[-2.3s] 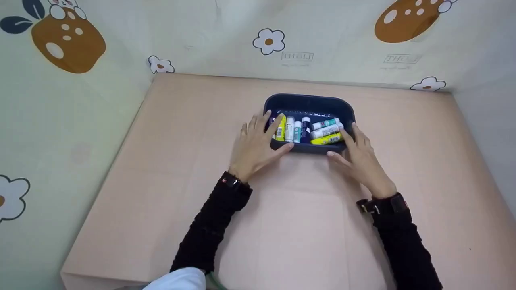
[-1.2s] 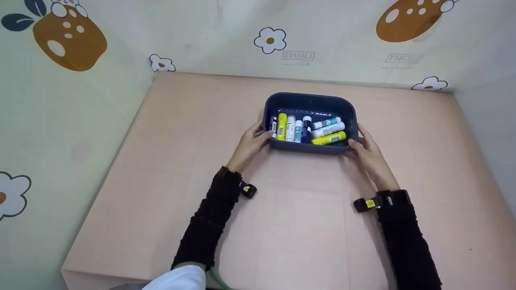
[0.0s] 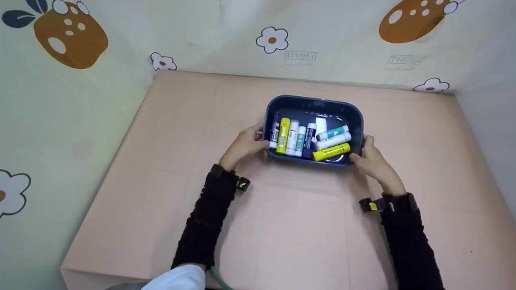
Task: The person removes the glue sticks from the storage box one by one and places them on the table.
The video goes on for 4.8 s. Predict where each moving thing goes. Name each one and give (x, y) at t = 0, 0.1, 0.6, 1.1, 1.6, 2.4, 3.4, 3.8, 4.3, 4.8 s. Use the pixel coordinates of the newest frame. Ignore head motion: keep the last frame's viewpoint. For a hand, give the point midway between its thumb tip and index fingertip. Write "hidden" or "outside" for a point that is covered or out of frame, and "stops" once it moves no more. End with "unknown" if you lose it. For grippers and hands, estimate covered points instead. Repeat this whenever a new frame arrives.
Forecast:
dark blue storage box: (313, 130) (313, 133) (314, 141) (312, 150) stops
yellow glue stick: (331, 151) (332, 154) (332, 162) (332, 170) (332, 174) (330, 175) (326, 172) (329, 162) (352, 147) (376, 151)
white glue stick: (333, 142) (333, 144) (335, 151) (334, 159) (332, 164) (331, 157) stops
teal and white glue stick: (332, 133) (333, 135) (333, 142) (333, 149) (331, 155) (328, 149) stops
dark purple glue stick: (309, 140) (309, 143) (310, 150) (308, 158) stops
dark purple glue stick: (274, 133) (274, 135) (274, 142) (271, 150) (271, 156) stops
yellow glue stick: (283, 135) (283, 138) (282, 145) (281, 154) (280, 160) stops
white glue stick: (292, 138) (292, 140) (292, 147) (290, 156) stops
teal and white glue stick: (300, 141) (300, 143) (300, 151) (299, 160) stops
left hand: (265, 137) (265, 138) (262, 151) (259, 165) (257, 170) (263, 139) stops
right hand: (353, 148) (353, 151) (351, 160) (354, 167) (353, 178) (339, 162) (327, 176) (327, 167) (350, 155) (371, 154)

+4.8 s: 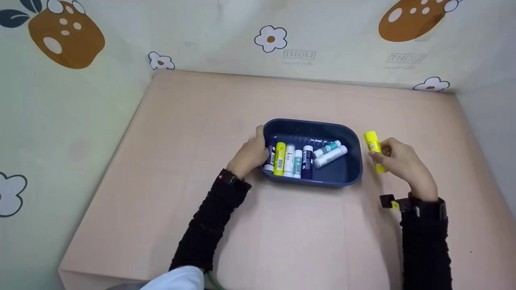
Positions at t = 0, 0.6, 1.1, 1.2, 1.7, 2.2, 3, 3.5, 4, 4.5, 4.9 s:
yellow glue stick: (375, 151) (378, 164) stops
white glue stick: (331, 156) (331, 156) (331, 156) (331, 156) (331, 156) (331, 156) (325, 159) (327, 166) (327, 168) (327, 160) (344, 145)
right hand: (371, 154) (374, 167) (374, 168) (374, 167) (376, 149) (353, 146) (326, 163) (327, 167) (327, 170) (328, 164) (342, 152)

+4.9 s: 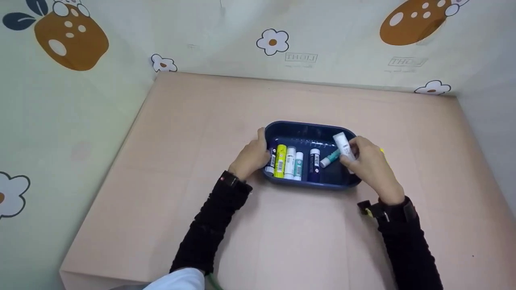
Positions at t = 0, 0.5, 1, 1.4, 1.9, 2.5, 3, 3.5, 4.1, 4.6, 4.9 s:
white glue stick: (344, 148) (382, 152) (398, 163) (396, 167) stops
teal and white glue stick: (331, 158) (331, 158) (331, 158) (331, 158) (331, 158) (331, 158) (331, 158) (332, 165) (332, 172) (333, 158) (355, 148)
right hand: (343, 155) (378, 151) (391, 162) (389, 168) (392, 161) (375, 147) (344, 153) (329, 167) (330, 172) (329, 162) (349, 148)

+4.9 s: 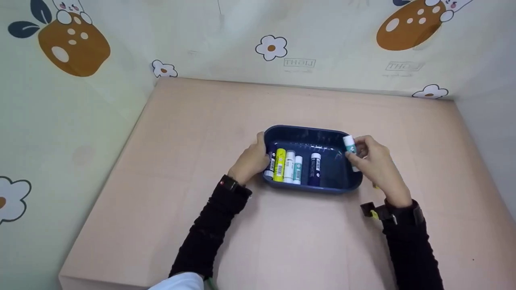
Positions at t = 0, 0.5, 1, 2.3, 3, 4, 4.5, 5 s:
teal and white glue stick: (352, 151) (392, 156) (403, 169) hidden (398, 172) stops
dark purple glue stick: (315, 169) (315, 169) (315, 169) (315, 169) (325, 172) (324, 176) (321, 173) (335, 165)
right hand: (347, 151) (387, 153) (396, 164) (363, 148) (323, 173) (325, 177) (320, 178) (332, 167)

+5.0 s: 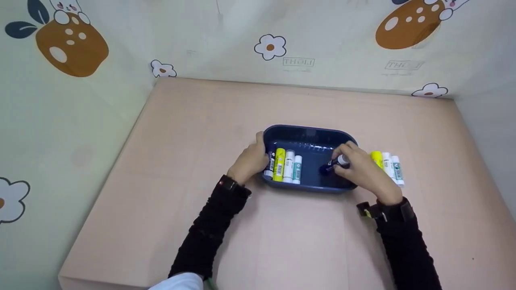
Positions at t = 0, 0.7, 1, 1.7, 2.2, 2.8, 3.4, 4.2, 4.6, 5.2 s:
dark purple glue stick: (334, 164) (370, 152) (389, 149) (419, 158) (409, 162) (407, 169) stops
right hand: (332, 166) (365, 154) (390, 151) (419, 156) (410, 167) (405, 173) (394, 151) (348, 151) stops

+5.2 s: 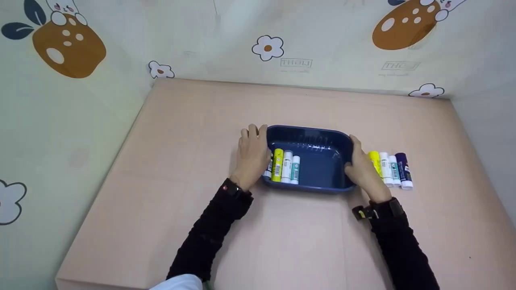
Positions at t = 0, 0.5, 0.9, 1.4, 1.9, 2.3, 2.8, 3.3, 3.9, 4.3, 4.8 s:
dark purple glue stick: (269, 166) (271, 160) (273, 156) (275, 150) (277, 145) (277, 138) (245, 142) (218, 153) (212, 154) (206, 153) (206, 153)
yellow glue stick: (277, 165) (281, 166) (284, 167) (290, 166) stops
white glue stick: (286, 166) (286, 166) (293, 167) (301, 167) stops
teal and white glue stick: (295, 170) (295, 170) (301, 171) (317, 170) (339, 171) stops
left hand: (262, 140) (275, 155) (277, 157) (276, 158) (281, 159) (279, 153) (247, 149) (218, 157) (216, 147) (240, 133) (286, 156)

